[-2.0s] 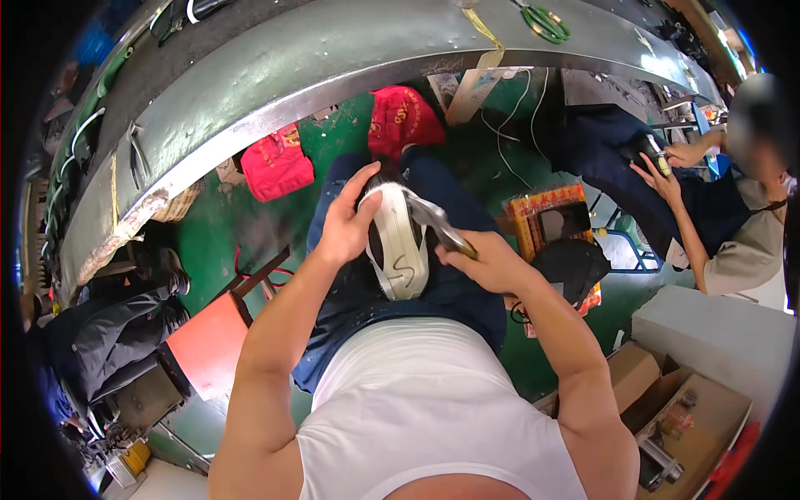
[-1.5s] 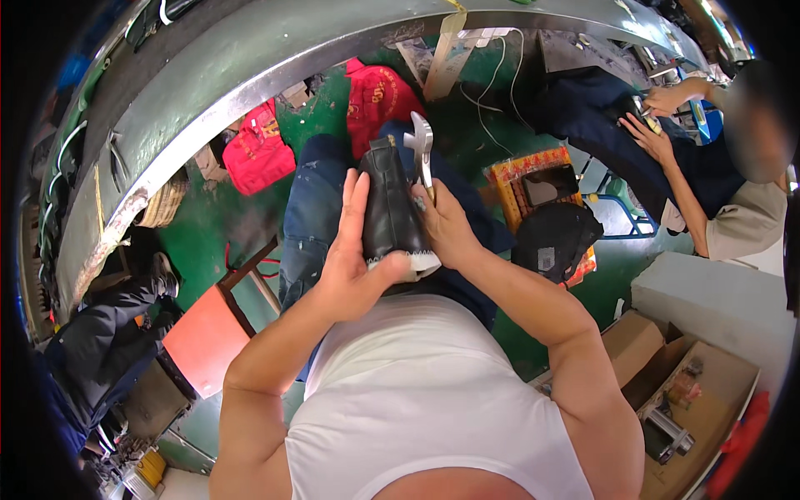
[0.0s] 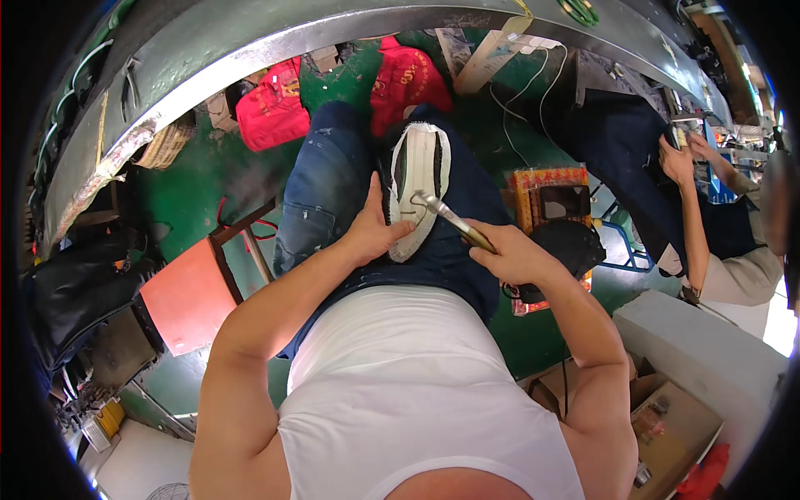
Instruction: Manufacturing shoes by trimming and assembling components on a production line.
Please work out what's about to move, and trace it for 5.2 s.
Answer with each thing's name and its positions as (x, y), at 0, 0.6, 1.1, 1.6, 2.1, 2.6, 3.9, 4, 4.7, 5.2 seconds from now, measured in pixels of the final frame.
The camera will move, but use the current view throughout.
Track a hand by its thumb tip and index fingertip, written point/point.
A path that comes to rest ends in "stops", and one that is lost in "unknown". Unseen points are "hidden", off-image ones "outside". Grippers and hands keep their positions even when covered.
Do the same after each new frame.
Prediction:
metal lasting pliers: (452, 219) (424, 202) (434, 206) (437, 186) (415, 149) (425, 169) (449, 217) (442, 216) (433, 187) (445, 201)
left hand: (414, 225)/(376, 176) (372, 184)/(385, 184) (368, 178)/(368, 174) (396, 195)/(388, 162) (400, 199)/(400, 166) (390, 212)/(367, 189) (384, 201)/(384, 182) (382, 197)/(385, 186) (381, 179)/(387, 168) (414, 193)/(390, 152)
right hand: (473, 256)/(468, 234) (459, 220)/(457, 212) (464, 225)/(458, 201) (462, 201)/(462, 191) (429, 166)/(445, 169) (438, 194)/(450, 206) (464, 249)/(461, 235) (463, 251)/(456, 224) (466, 212)/(479, 206) (467, 212)/(469, 194)

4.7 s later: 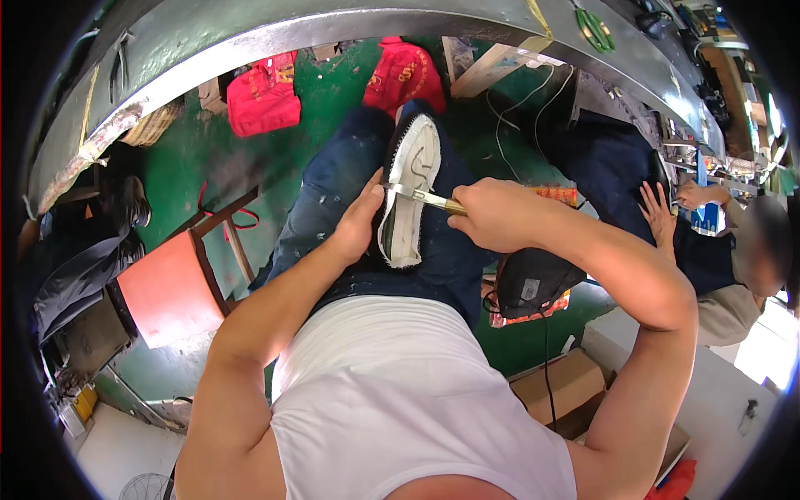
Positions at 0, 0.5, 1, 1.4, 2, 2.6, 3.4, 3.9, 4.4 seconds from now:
black ankle boot with white insole: (408, 190) (410, 193) (401, 191) (403, 193) (402, 191) (399, 188) (375, 63) (341, 24) outside
metal lasting pliers: (428, 197) (438, 212) (431, 195) (461, 186) (432, 163) (428, 199) (452, 211) (416, 257) (404, 254)
left hand: (375, 184)/(380, 170) (407, 201)/(386, 155) (391, 197)/(388, 151) (400, 196)/(412, 159) (397, 197)/(363, 157) (392, 241)/(365, 168) (309, 34)/(383, 40) (291, 18)/(365, 8) outside
right hand: (459, 228)/(472, 222) (460, 227)/(463, 208) (425, 217)/(431, 231) (468, 206)/(454, 219) (442, 184)/(455, 195) (439, 227)/(452, 229) (455, 227)/(452, 236) (428, 276)/(445, 254) (424, 278)/(430, 243)

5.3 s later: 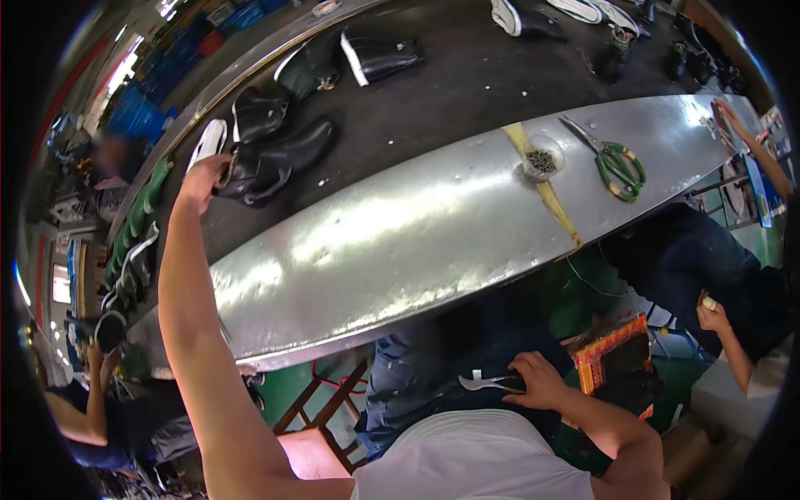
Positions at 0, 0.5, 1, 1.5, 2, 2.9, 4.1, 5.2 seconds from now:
black ankle boot with white insole: (275, 162) (344, 111) stops
black ankle boot with white insole: (380, 57) (375, 55) (332, 46) (262, 368) (479, 402) (454, 454) (444, 429) (479, 403)
metal lasting pliers: (491, 382) (482, 372) (490, 382) (502, 411) (546, 386) (486, 441) (466, 410) (512, 394)
left hand: (220, 159)/(232, 155) (352, 60)/(349, 75) (280, 56)/(294, 52) (287, 365)/(314, 274) (475, 432)/(447, 389) (446, 428)/(440, 386) (437, 406)/(427, 368) (461, 440)/(445, 403)
right hand: (506, 399)/(512, 367) (499, 387)/(505, 357) (504, 400)/(510, 369) (512, 430)/(518, 403) (546, 394)/(538, 391) (488, 466)/(481, 451) (472, 428)/(478, 413) (495, 407)/(491, 392)

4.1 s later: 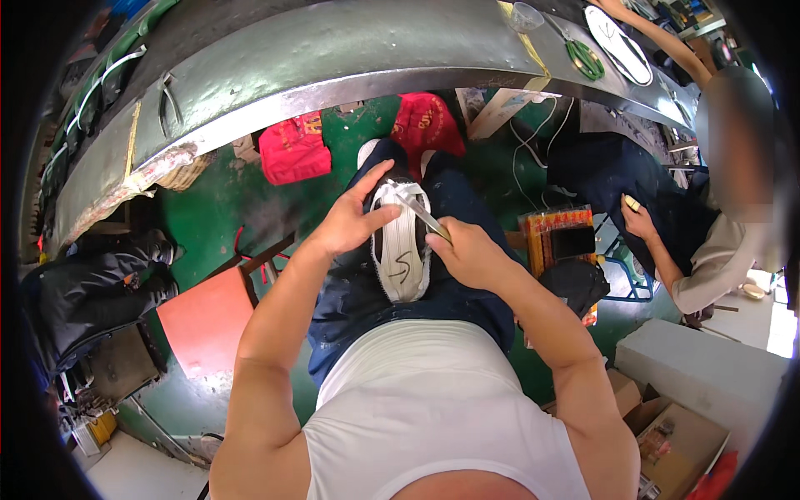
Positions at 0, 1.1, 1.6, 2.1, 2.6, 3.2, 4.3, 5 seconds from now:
black ankle boot with white insole: (401, 237) (430, 226) (428, 171) (417, 253) (446, 230) (447, 232) (452, 245) (435, 236)
metal lasting pliers: (428, 219) (468, 236) (495, 211) (483, 231) (499, 234) (510, 232) (480, 246) (456, 262)
left hand: (395, 211)/(390, 169) (409, 282)/(394, 237) (361, 186)/(349, 138) (406, 242)/(404, 207) (460, 199)/(457, 174) (421, 226)/(421, 218) (426, 225)/(422, 210) (432, 260)/(413, 221)
right hand: (433, 241)/(438, 230) (450, 245)/(445, 229) (482, 216)/(473, 221) (467, 243)/(461, 247) (493, 242)/(484, 242) (506, 240)/(498, 234) (510, 265)/(520, 259) (489, 264)/(483, 252)

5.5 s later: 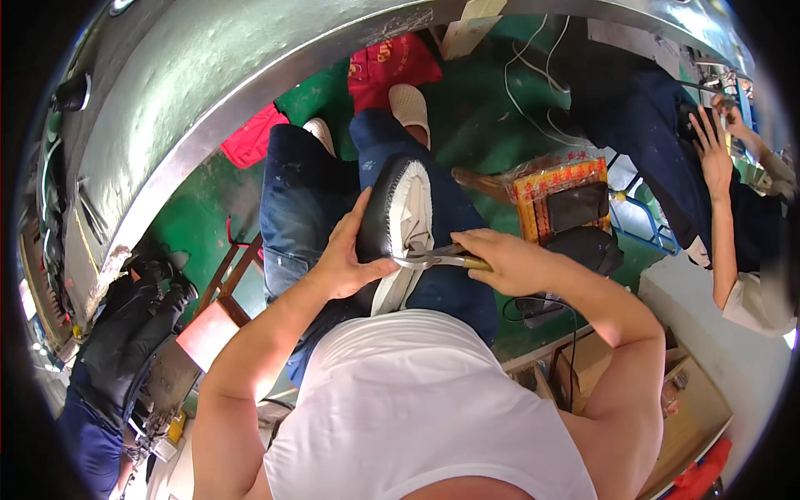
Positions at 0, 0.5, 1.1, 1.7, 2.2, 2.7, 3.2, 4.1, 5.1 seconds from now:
black ankle boot with white insole: (399, 231) (402, 239) (393, 240) (401, 242) (400, 236) (401, 233) (399, 230) (401, 215) (388, 239)
metal lasting pliers: (438, 259) (435, 245) (454, 246) (422, 196) (416, 204) (424, 247) (408, 268) (474, 236) (395, 266)
left hand: (395, 268)/(368, 190) (392, 256)/(367, 209) (384, 243)/(388, 204) (392, 247)/(403, 212) (394, 240)/(351, 196) (392, 280)/(355, 219) (390, 280)/(356, 218) (412, 289)/(361, 222) (390, 285)/(344, 229)
right hand: (480, 273)/(456, 238) (450, 283)/(456, 284) (461, 270)/(451, 272) (435, 212)/(452, 234) (437, 233)/(451, 233) (435, 271)/(452, 262) (427, 286)/(442, 276) (478, 239)/(463, 251) (439, 294)/(449, 277)

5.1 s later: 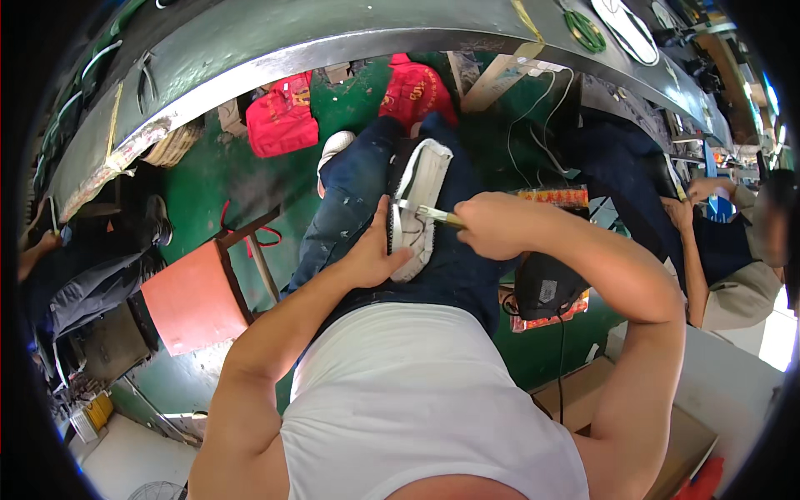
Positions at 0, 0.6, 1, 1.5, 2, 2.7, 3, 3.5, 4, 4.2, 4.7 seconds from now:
black ankle boot with white insole: (416, 209) (418, 202) (418, 200) (415, 204) (409, 203) (403, 193) (414, 201) (394, 222) (291, 57) outside outside
metal lasting pliers: (431, 214) (431, 221) (440, 193) (451, 202) (422, 173) (480, 174) (460, 163) (436, 202) (464, 193) (437, 197) (435, 192)
left hand: (410, 251)/(376, 195) (379, 182)/(392, 184) (389, 187)/(389, 176) (407, 210)/(412, 174) (410, 223)/(409, 183) (407, 198)/(390, 171) (405, 217)/(403, 172) (428, 247)/(407, 205) (292, 118)/(288, 66) (333, 16)/outside outside
right hand: (468, 241)/(476, 231) (450, 246)/(451, 235) (466, 215)/(470, 192) (465, 226)/(469, 225) (440, 189)/(449, 195) (474, 186)/(458, 192) (440, 199)/(437, 190) (411, 244)/(422, 209) (455, 215)/(451, 214) (435, 221)/(443, 220) (434, 208)/(434, 216)

